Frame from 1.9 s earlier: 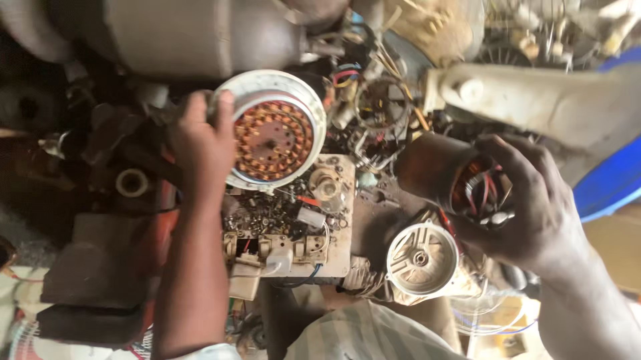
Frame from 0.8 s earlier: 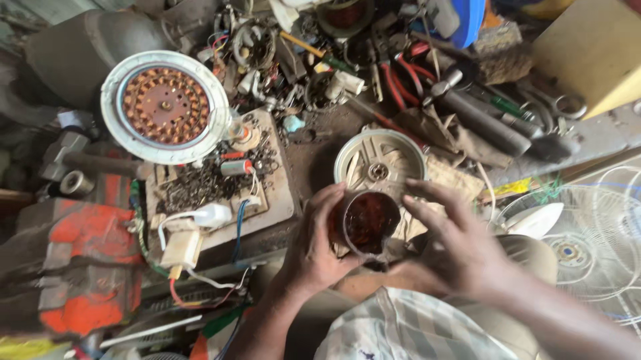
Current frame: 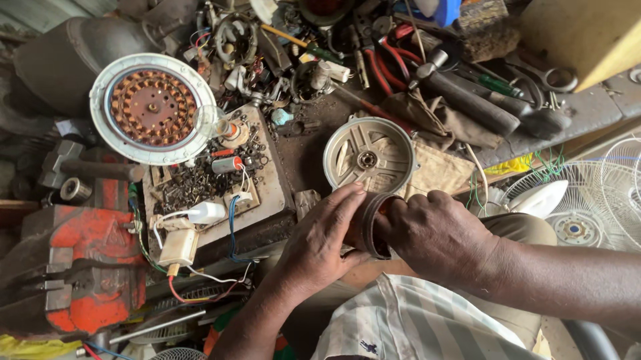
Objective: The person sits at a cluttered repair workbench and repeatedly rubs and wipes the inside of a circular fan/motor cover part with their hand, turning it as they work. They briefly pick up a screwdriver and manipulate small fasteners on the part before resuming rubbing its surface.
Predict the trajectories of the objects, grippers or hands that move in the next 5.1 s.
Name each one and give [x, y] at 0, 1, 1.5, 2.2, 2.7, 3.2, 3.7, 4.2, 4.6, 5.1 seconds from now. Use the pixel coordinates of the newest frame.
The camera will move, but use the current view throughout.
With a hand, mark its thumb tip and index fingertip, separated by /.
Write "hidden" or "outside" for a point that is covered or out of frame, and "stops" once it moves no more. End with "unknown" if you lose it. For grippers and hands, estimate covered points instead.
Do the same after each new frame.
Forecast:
open jar of reddish-brown grease: [371, 225] [374, 76] [386, 63] [378, 80] stops
left hand: [370, 256]/[360, 190] [396, 107]/[344, 55] [395, 85]/[352, 37] [373, 204]/[350, 172] stops
right hand: [404, 241]/[387, 218] [496, 190]/[485, 171] [420, 185]/[401, 152] [390, 216]/[373, 152] [393, 219]/[378, 159] [390, 212]/[379, 157] [399, 204]/[388, 161] [388, 203]/[385, 146] [394, 208]/[387, 156] [390, 208]/[383, 158]

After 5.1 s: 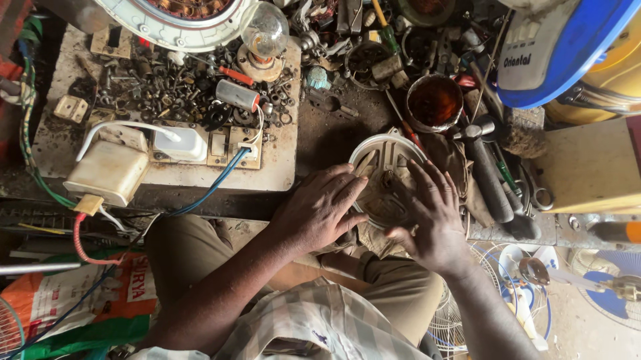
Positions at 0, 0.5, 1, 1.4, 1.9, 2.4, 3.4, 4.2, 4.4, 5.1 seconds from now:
left hand: [365, 219]/[361, 176] [366, 219]/[362, 178] [365, 220]/[362, 179] [367, 219]/[361, 176] [367, 219]/[362, 178] [366, 219]/[361, 178] [367, 220]/[363, 178] [368, 228]/[366, 182] [368, 226]/[365, 182] [360, 222]/[361, 203]
right hand: [385, 230]/[396, 177] [377, 231]/[391, 179] [386, 225]/[394, 177] [401, 214]/[396, 183] [398, 212]/[394, 187] [393, 205]/[401, 172] [401, 199]/[394, 173] [395, 198]/[403, 163] [390, 192]/[397, 162] [387, 215]/[393, 177]

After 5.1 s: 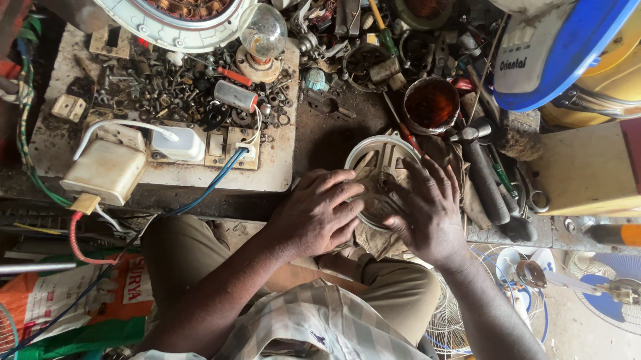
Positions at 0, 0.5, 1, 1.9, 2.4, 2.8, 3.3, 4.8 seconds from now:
left hand: [356, 223]/[357, 204] [371, 237]/[382, 226] [352, 217]/[354, 208] [349, 235]/[360, 227] stops
right hand: [382, 216]/[389, 178] [381, 213]/[385, 168] [386, 230]/[392, 181] [373, 238]/[383, 190] [376, 231]/[384, 178] [384, 233]/[390, 181] [377, 235]/[383, 183] [384, 231]/[385, 186]

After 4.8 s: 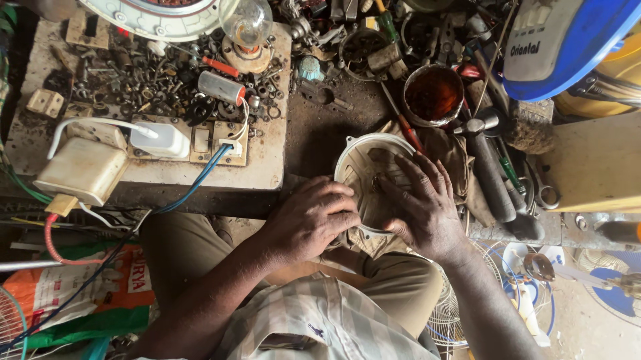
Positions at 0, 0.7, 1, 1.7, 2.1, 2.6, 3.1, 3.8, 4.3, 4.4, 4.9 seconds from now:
right hand: [379, 226]/[381, 179] [386, 220]/[387, 181] [389, 221]/[392, 185] [390, 216]/[391, 183] [383, 233]/[384, 188] [391, 228]/[386, 186] [386, 220]/[390, 176] [383, 221]/[390, 177] [390, 217]/[393, 185] [388, 219]/[394, 181] [384, 220]/[389, 184]

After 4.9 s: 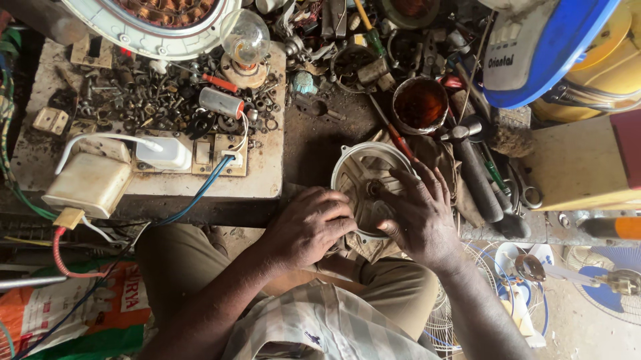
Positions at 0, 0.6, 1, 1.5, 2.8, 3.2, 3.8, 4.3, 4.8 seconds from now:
round metal motor end cover: [375, 188] [374, 190] [375, 194] [370, 197] [364, 201] [372, 198] [351, 192] [354, 198] [361, 203]
left hand: [339, 237]/[352, 226] [340, 234]/[352, 222] [350, 234]/[352, 236] [334, 233]/[335, 223] [327, 230]/[333, 222] [336, 241]/[346, 229] [361, 249]/[358, 244] [351, 250]/[342, 251] [339, 259]/[332, 208]
right hand: [376, 225]/[379, 191] [372, 226]/[378, 187] [371, 228]/[377, 195] [373, 224]/[373, 198] [365, 231]/[366, 199] [374, 231]/[377, 197] [367, 223]/[358, 190] [362, 228]/[358, 202] [369, 238]/[361, 206]

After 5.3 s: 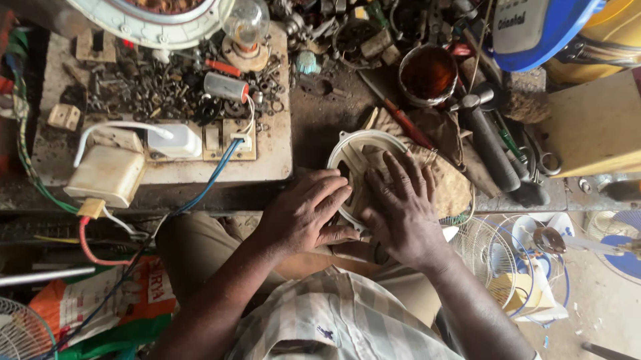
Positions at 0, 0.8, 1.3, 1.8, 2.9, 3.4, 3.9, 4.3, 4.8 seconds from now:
right hand: [366, 210]/[371, 171] [379, 229]/[373, 180] [390, 220]/[383, 185] [388, 218]/[383, 179] [364, 231]/[368, 174] [376, 236]/[384, 180] [413, 226]/[416, 179] [441, 169]/[399, 180] [410, 142]/[376, 174]

